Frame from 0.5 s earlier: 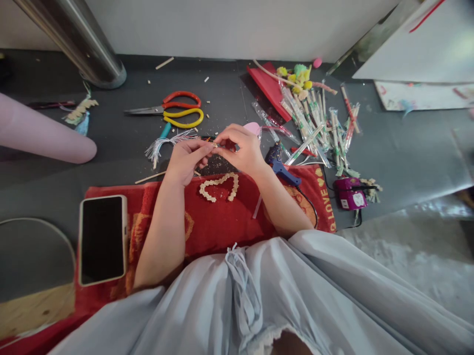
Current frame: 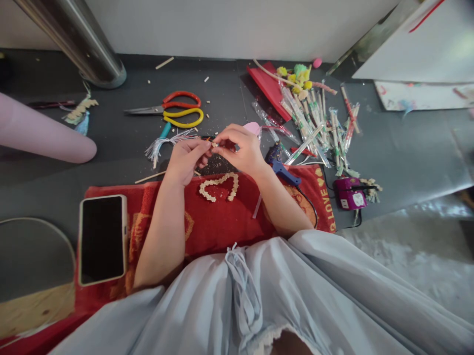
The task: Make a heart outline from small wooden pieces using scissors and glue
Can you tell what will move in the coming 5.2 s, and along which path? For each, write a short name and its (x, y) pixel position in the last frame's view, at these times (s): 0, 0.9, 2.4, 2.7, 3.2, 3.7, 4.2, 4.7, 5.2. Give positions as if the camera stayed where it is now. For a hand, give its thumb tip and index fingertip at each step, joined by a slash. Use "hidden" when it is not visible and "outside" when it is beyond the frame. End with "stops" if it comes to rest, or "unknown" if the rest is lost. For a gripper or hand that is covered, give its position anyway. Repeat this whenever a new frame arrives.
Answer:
blue hot glue gun: (276, 165) (276, 165) (276, 165) (276, 165) (285, 164) (330, 154) (267, 133) (262, 140) (263, 143)
small cluster of glued wooden pieces: (214, 145) (207, 143) (209, 142) (209, 141) (209, 142) (209, 141) (221, 156) (229, 165) (232, 168)
left hand: (216, 142)/(209, 151) (206, 140)/(204, 145) (205, 141)/(206, 143) (205, 141)/(206, 143) (206, 141)/(207, 144) (208, 142)/(207, 144) (224, 156)/(217, 157) (234, 167)/(223, 168) (239, 166)/(226, 168)
right hand: (211, 147)/(213, 146) (230, 144)/(226, 139) (293, 140)/(286, 143) (286, 172)/(289, 166) (282, 172)/(283, 162) (300, 161)/(285, 160) (231, 161)/(239, 144) (228, 169)/(235, 150) (234, 167)/(236, 151)

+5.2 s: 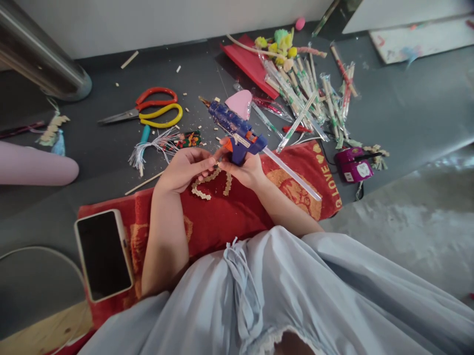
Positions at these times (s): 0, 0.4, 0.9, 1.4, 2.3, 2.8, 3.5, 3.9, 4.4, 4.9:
blue hot glue gun: (237, 132) (243, 128) (237, 133) (237, 130) (225, 146) stops
small cluster of glued wooden pieces: (217, 164) (218, 161) (217, 163) (218, 162) (179, 133) stops
left hand: (223, 161)/(212, 165) (227, 164)/(214, 165) (223, 161)/(214, 170) (223, 164)/(212, 167) (176, 128)/(178, 137) (182, 129)/(178, 142) (182, 128)/(178, 142) (183, 128)/(178, 143) (183, 126)/(178, 142) (181, 126)/(178, 139)
right hand: (216, 164)/(219, 144) (216, 163)/(220, 143) (213, 168)/(217, 147) (216, 168)/(216, 146) (219, 163)/(218, 168) (218, 164)/(222, 173) (219, 164)/(224, 174) (219, 164)/(223, 175) (220, 164)/(223, 174) (221, 163)/(221, 166)

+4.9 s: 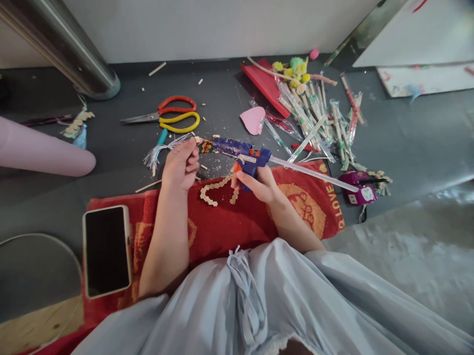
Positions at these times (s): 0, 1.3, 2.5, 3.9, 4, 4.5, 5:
blue hot glue gun: (246, 155) (289, 184) stops
small cluster of glued wooden pieces: (198, 139) (190, 137) (205, 146) stops
tiny wooden piece: hidden hidden (219, 140) (217, 146) (216, 145) (212, 147) (211, 147)
left hand: (200, 133)/(195, 144) (186, 134)/(190, 139) (206, 141)/(204, 151) (208, 140)/(205, 149) (206, 140)/(205, 149) (214, 137)/(206, 149) (212, 137)/(207, 150)
right hand: (236, 172)/(233, 174) (244, 143)/(240, 146) (216, 140)/(222, 142) (220, 147)/(216, 142) (219, 147)/(216, 142) stops

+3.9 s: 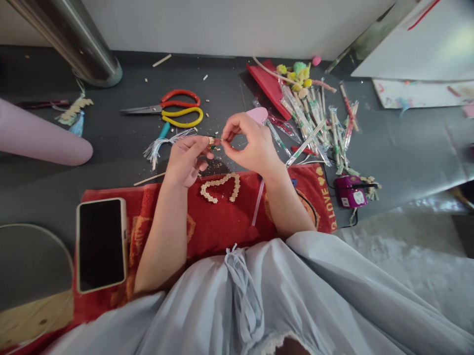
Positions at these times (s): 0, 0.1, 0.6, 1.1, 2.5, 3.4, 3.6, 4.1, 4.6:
left hand: (212, 136)/(209, 144) (211, 135)/(209, 144) (219, 133)/(211, 144) (217, 133)/(210, 145) (217, 134)/(209, 146) (223, 139)/(211, 152) (223, 139)/(211, 152) (222, 138)/(211, 149) (220, 142)/(211, 148)
right hand: (225, 143)/(221, 138) (223, 144)/(221, 138) (221, 143)/(219, 141) (220, 143)/(220, 140) (218, 143)/(219, 139) (214, 152)/(212, 147) (214, 151)/(212, 148) (216, 146)/(216, 143) (222, 140)/(218, 144)

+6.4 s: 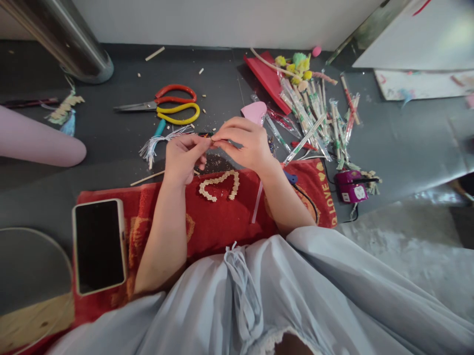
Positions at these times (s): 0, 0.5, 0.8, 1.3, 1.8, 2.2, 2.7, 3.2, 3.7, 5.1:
small cluster of glued wooden pieces: (212, 141) (211, 140) (211, 140) (204, 134) (203, 134) (206, 136) (209, 138) (219, 156) (218, 147) (214, 148)
left hand: (216, 136)/(208, 146) (217, 136)/(208, 147) (215, 137)/(206, 146) (205, 129)/(200, 140) (203, 130)/(200, 140) (205, 133)/(202, 140) (211, 134)/(204, 143) (225, 155)/(217, 158) (225, 148)/(216, 153) (223, 151)/(213, 154)
right hand: (217, 139)/(209, 141) (219, 139)/(214, 144) (221, 137)/(219, 140) (246, 111)/(243, 124) (233, 138)/(231, 142) (227, 139)/(239, 147) (222, 139)/(220, 138) (220, 156)/(213, 153) (217, 149)/(215, 145) (216, 150)/(214, 150)

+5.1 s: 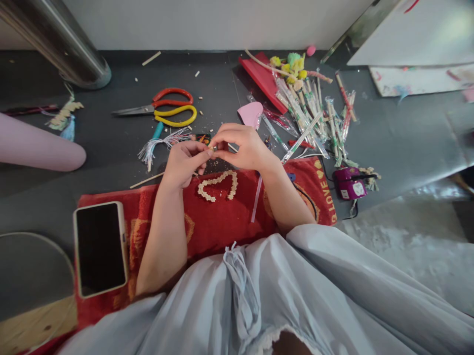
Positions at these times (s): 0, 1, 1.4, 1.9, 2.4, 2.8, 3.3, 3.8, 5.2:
blue hot glue gun: (291, 177) (291, 177) (291, 177) (272, 165) (309, 150) hidden (274, 151) (266, 151) (267, 150)
small cluster of glued wooden pieces: (211, 149) (210, 146) (211, 145) (211, 144) (209, 144) (205, 139) (197, 135) (200, 137) (202, 137)
left hand: (220, 152)/(210, 155) (211, 146)/(210, 152) (211, 145)/(210, 151) (211, 145)/(210, 151) (212, 146)/(208, 151) (207, 143)/(203, 145) (201, 136)/(197, 141) (205, 141)/(196, 143) (204, 144)/(196, 143)
right hand: (212, 151)/(211, 151) (261, 154)/(260, 151) (275, 173)/(277, 166) (270, 171)/(273, 164) (286, 159)/(279, 151) (287, 146)/(264, 145) (252, 155)/(239, 169) (250, 159)/(240, 173) (250, 158)/(243, 172)

